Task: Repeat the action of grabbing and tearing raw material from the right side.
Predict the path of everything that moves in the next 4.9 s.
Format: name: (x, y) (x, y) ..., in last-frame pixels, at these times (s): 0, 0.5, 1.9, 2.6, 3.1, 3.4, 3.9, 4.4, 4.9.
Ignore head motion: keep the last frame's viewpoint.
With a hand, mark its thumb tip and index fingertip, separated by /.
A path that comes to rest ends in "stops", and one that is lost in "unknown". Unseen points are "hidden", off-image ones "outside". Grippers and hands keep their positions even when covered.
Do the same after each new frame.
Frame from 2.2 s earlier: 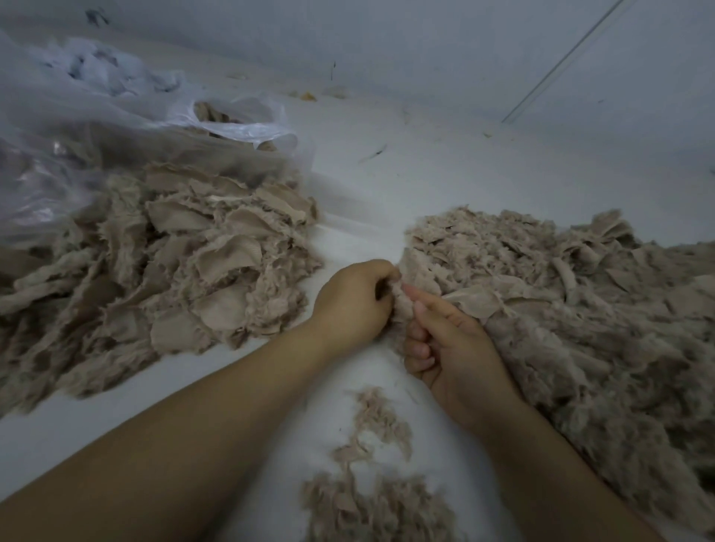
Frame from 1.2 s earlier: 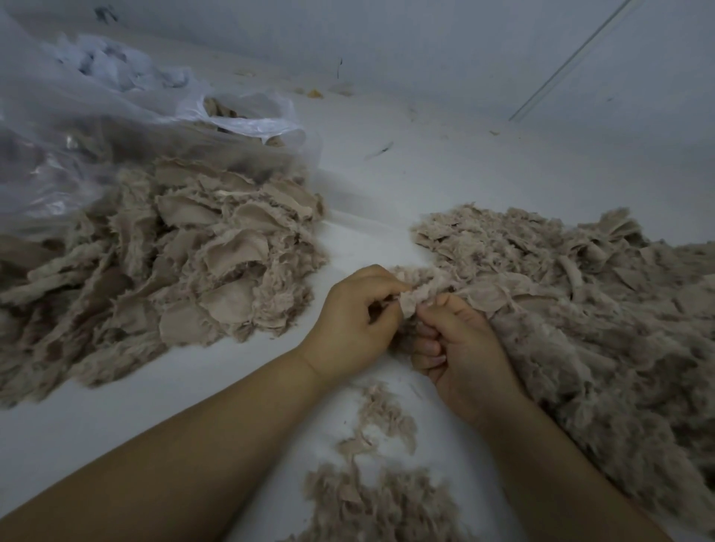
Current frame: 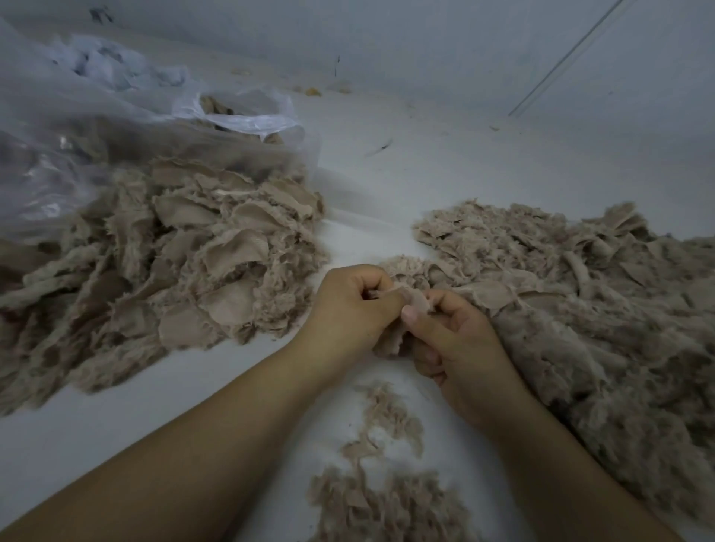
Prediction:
beige fibrous fragment: (402, 313) (399, 331) hidden hidden hidden hidden hidden hidden hidden
beige fibrous fragment: hidden hidden hidden (426, 284) (406, 304) (413, 301) (411, 300) (422, 305) (410, 308)
left hand: (403, 289)/(387, 311) (406, 287)/(406, 301) (338, 271)/(334, 265) (413, 273)/(417, 285) (404, 285)/(402, 295) (400, 280)/(405, 299) (405, 293)/(393, 312) (393, 388)/(371, 384) (399, 282)/(396, 313)
right hand: (408, 311)/(410, 310) (414, 303)/(412, 322) (413, 309)/(418, 321) (423, 291)/(426, 307) (452, 293)/(443, 309) (432, 283)/(426, 307) (427, 286)/(419, 307) (431, 292)/(454, 322) (431, 289)/(402, 313)

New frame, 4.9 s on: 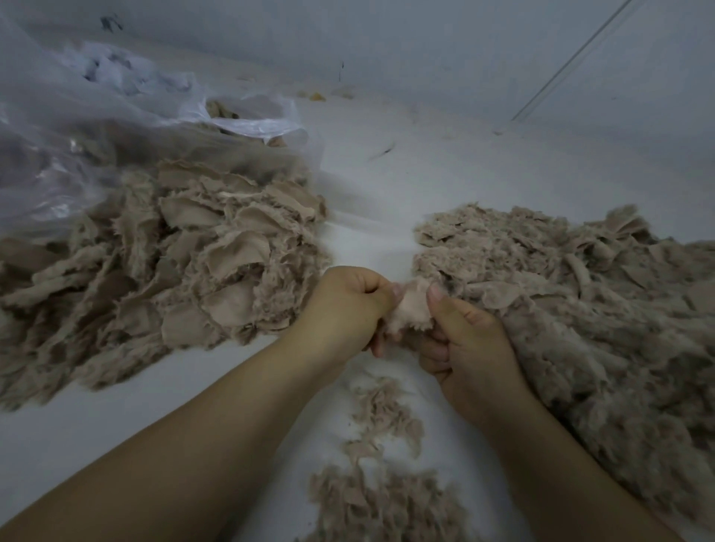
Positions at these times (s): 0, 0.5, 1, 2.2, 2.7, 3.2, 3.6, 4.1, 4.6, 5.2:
beige fibrous fragment: hidden hidden hidden (413, 325) (405, 325) (399, 326) (412, 320) (390, 300) (345, 303) (295, 306)
left hand: (399, 283)/(396, 313) (389, 275)/(395, 299) (335, 275)/(324, 286) (380, 298)/(402, 299) (376, 304)/(398, 299) (381, 268)/(385, 285) (406, 278)/(410, 293) (378, 283)/(377, 295) (334, 302)/(341, 279) (391, 282)/(397, 299)
right hand: (430, 289)/(402, 314) (410, 299)/(402, 329) (417, 307)/(420, 325) (471, 283)/(424, 290) (423, 303)/(408, 313) (420, 307)/(409, 319) (428, 296)/(419, 318) (424, 291)/(405, 319) (437, 294)/(423, 313) (424, 297)/(416, 310)

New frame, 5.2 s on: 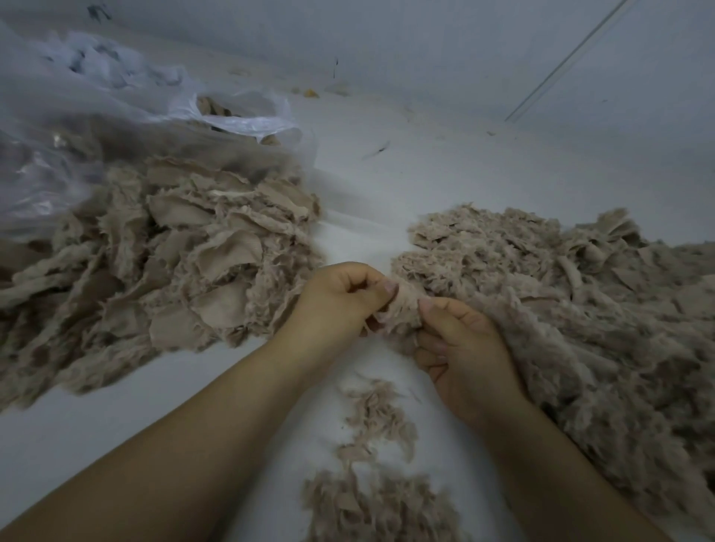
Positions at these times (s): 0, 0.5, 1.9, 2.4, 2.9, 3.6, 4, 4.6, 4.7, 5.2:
beige fibrous fragment: (400, 306) (399, 308) (397, 314) (411, 306) (414, 299) (410, 302) (416, 298) (437, 294) (435, 294) (406, 300)
left hand: (386, 284)/(391, 301) (372, 264)/(381, 288) (401, 321)/(424, 301) (389, 308)/(412, 284) (396, 284)/(385, 295) (405, 285)/(390, 281) (401, 292)/(398, 282) (373, 346)/(365, 331) (374, 375)/(369, 369) (378, 289)/(380, 314)
right hand: (418, 299)/(410, 312) (417, 298)/(414, 321) (405, 311)/(396, 322) (418, 301)/(415, 323) (423, 298)/(425, 313) (408, 311)/(392, 329) (431, 285)/(417, 313) (421, 306)/(437, 320) (420, 306)/(438, 319) (413, 303)/(407, 321)

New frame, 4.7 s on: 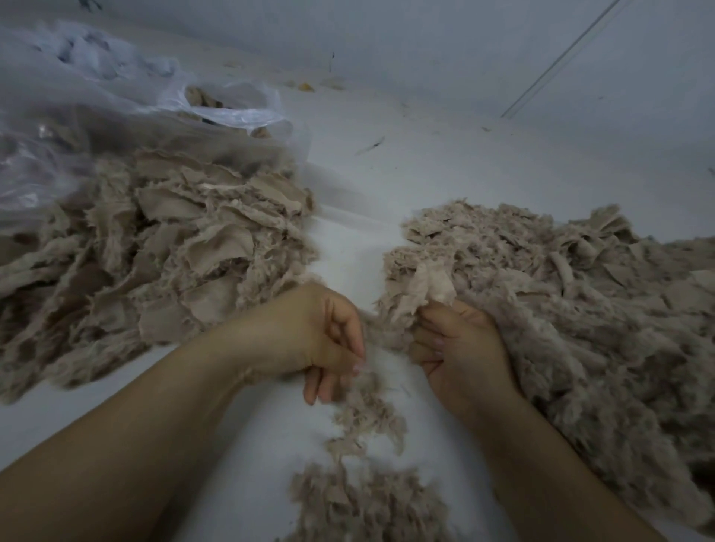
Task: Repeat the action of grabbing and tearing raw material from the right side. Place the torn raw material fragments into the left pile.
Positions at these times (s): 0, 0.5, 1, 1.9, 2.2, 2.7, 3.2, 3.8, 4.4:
beige fibrous fragment: (426, 288) (397, 295) (356, 291) (287, 285) (287, 285) (287, 285) (287, 285) hidden hidden
beige fibrous fragment: hidden hidden hidden (399, 300) (402, 301) (400, 301) (411, 295) (391, 307) (378, 321)
left hand: (365, 369)/(360, 363) (370, 284)/(372, 309) (293, 280)/(294, 284) (388, 297)/(387, 301) (378, 282)/(381, 305) (355, 277)/(352, 307) (393, 381)/(390, 390) (365, 263)/(360, 284) (380, 280)/(378, 292)
right hand: (412, 301)/(429, 313) (404, 298)/(398, 316) (417, 297)/(410, 311) (398, 298)/(402, 317) (398, 303)/(396, 298) (405, 298)/(410, 305) (410, 297)/(422, 309) (386, 311)/(405, 327) (391, 313)/(402, 334)

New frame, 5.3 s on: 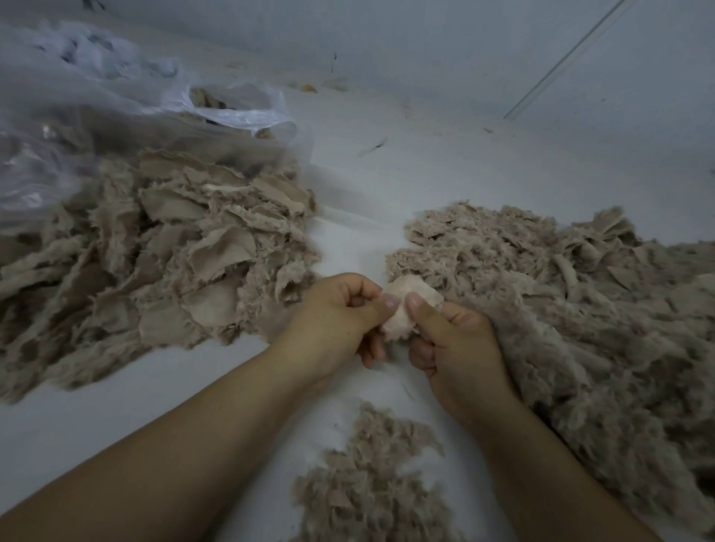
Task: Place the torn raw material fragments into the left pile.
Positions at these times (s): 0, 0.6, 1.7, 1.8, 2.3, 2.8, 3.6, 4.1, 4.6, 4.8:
beige fibrous fragment: (407, 305) (384, 302) hidden hidden (272, 273) stops
left hand: (401, 297)/(388, 310) (358, 258)/(356, 306) (301, 284)/(298, 271) (283, 294)/(286, 278) (398, 303)/(403, 310) (393, 277)/(389, 291) (415, 267)/(414, 280) (426, 326)/(380, 330) (425, 360)/(379, 351) (413, 304)/(392, 309)
right hand: (412, 295)/(397, 325) (401, 304)/(394, 321) (411, 310)/(401, 316) (413, 310)/(399, 305) (414, 314)/(418, 271) (418, 298)/(422, 299) (402, 302)/(398, 339) (416, 295)/(420, 335) (409, 295)/(406, 324) (408, 295)/(399, 328)

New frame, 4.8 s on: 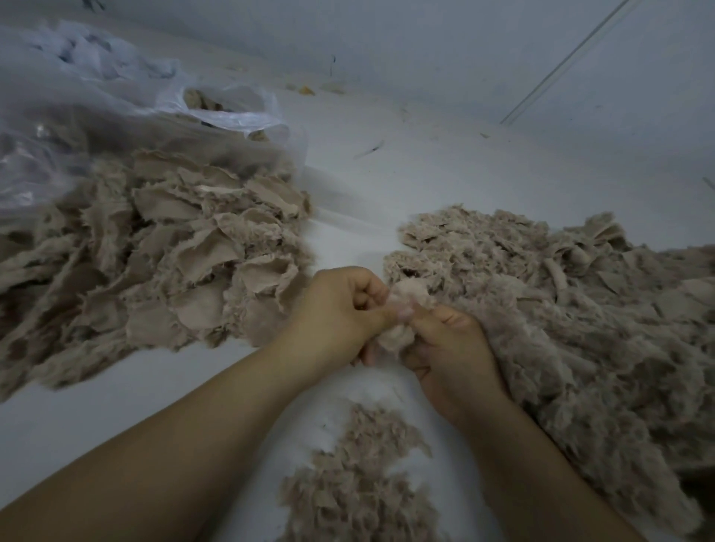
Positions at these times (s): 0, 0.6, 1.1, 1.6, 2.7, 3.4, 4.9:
beige fibrous fragment: (402, 313) (390, 309) (382, 298) (357, 286) (280, 286) (280, 286) hidden
ragged beige fibrous clump: hidden hidden hidden hidden (405, 296) (386, 280) (377, 296)
left hand: (403, 306)/(382, 311) (378, 287)/(377, 313) (366, 280)/(366, 303) (342, 262)/(340, 280) (393, 302)/(389, 311) (356, 251)/(363, 271) (350, 255)/(370, 258)
right hand: (398, 297)/(390, 330) (410, 291)/(411, 325) (385, 297)/(393, 338) (389, 316)/(381, 329) (407, 296)/(406, 305) (420, 303)/(438, 313) (430, 291)/(438, 316)

